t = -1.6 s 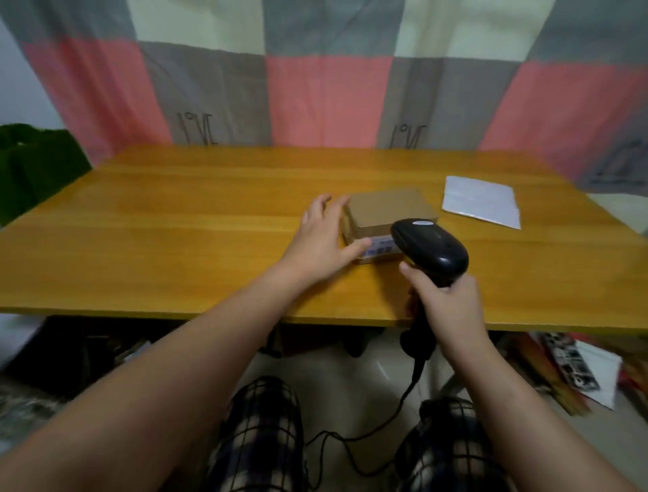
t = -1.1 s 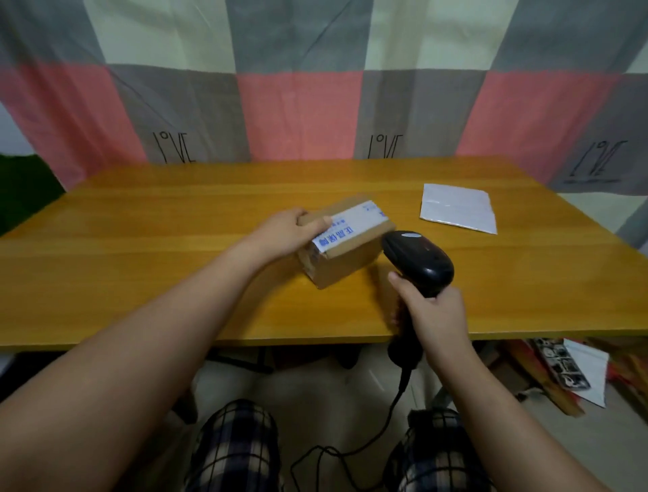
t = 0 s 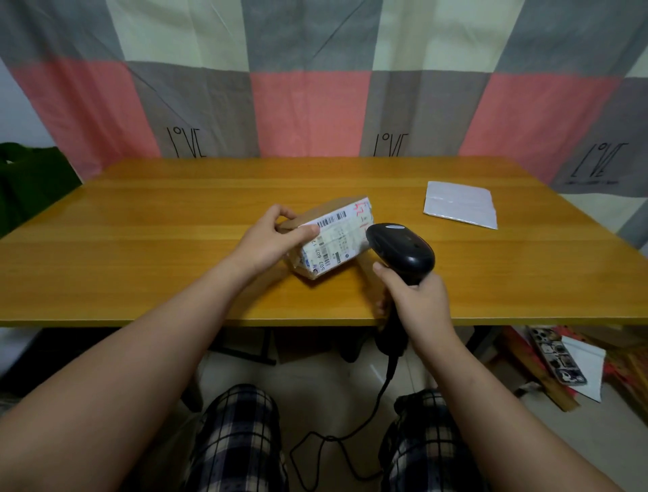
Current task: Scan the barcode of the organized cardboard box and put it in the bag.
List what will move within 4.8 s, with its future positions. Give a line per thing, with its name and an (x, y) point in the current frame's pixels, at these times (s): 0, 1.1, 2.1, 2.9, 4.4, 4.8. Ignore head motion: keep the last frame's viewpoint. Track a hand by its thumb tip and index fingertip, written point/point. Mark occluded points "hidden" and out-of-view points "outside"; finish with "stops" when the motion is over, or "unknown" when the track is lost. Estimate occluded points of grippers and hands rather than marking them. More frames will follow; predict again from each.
small brown cardboard box: (330, 237) (302, 239) (297, 232) (289, 222) outside outside
black handheld barcode scanner: (401, 264) (360, 286) (372, 288) (379, 281) outside outside
left hand: (319, 227)/(300, 220) (314, 262)/(272, 214) (309, 245)/(280, 212) (303, 244)/(254, 203) outside outside
right hand: (376, 264)/(380, 275) (334, 297)/(345, 298) (345, 300)/(353, 304) (352, 293)/(360, 305) outside outside

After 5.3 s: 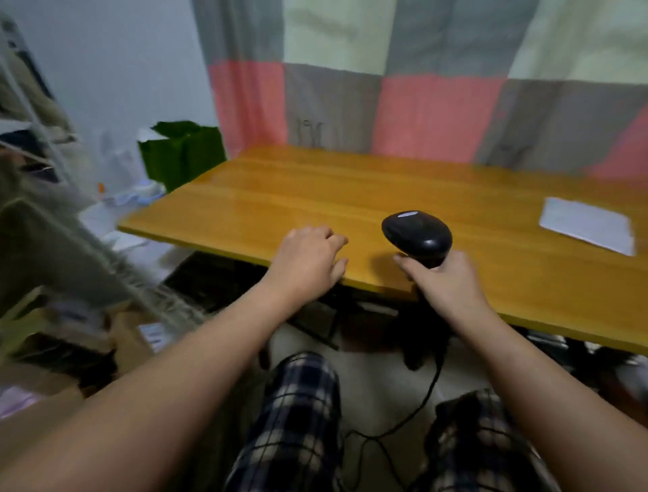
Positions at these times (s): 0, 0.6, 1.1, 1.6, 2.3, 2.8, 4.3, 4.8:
black handheld barcode scanner: (419, 246) (643, 215) (643, 218) (608, 246) (512, 192) (451, 193) (377, 205) (109, 329)
white plastic mailer envelope: (588, 224) (588, 224) (581, 220) (526, 240) (421, 162) (403, 237) (312, 169) outside
left hand: (351, 252)/(349, 231) (547, 233)/(547, 218) (547, 235)/(537, 232) (483, 253)/(482, 258) (349, 143)/(357, 146) (393, 205)/(398, 156) (280, 193)/(280, 194) outside
right hand: (392, 254)/(409, 262) (607, 213)/(617, 227) (610, 217)/(618, 234) (572, 247)/(583, 262) (470, 196)/(491, 178) (444, 225)/(444, 199) (343, 222)/(352, 216) (81, 369)/(97, 334)

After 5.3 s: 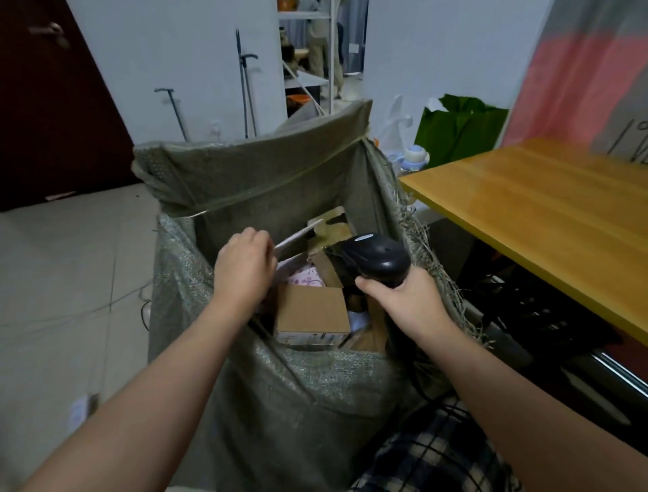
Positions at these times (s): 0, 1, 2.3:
black handheld barcode scanner: (375, 262) (464, 255) outside
white plastic mailer envelope: (292, 243) (268, 271) hidden
large gray-green woven sack: (289, 340) (316, 338) (486, 264)
left hand: (266, 253)/(264, 250) (392, 241)/(389, 242) outside
right hand: (357, 279)/(364, 265) (449, 278)/(453, 271) outside

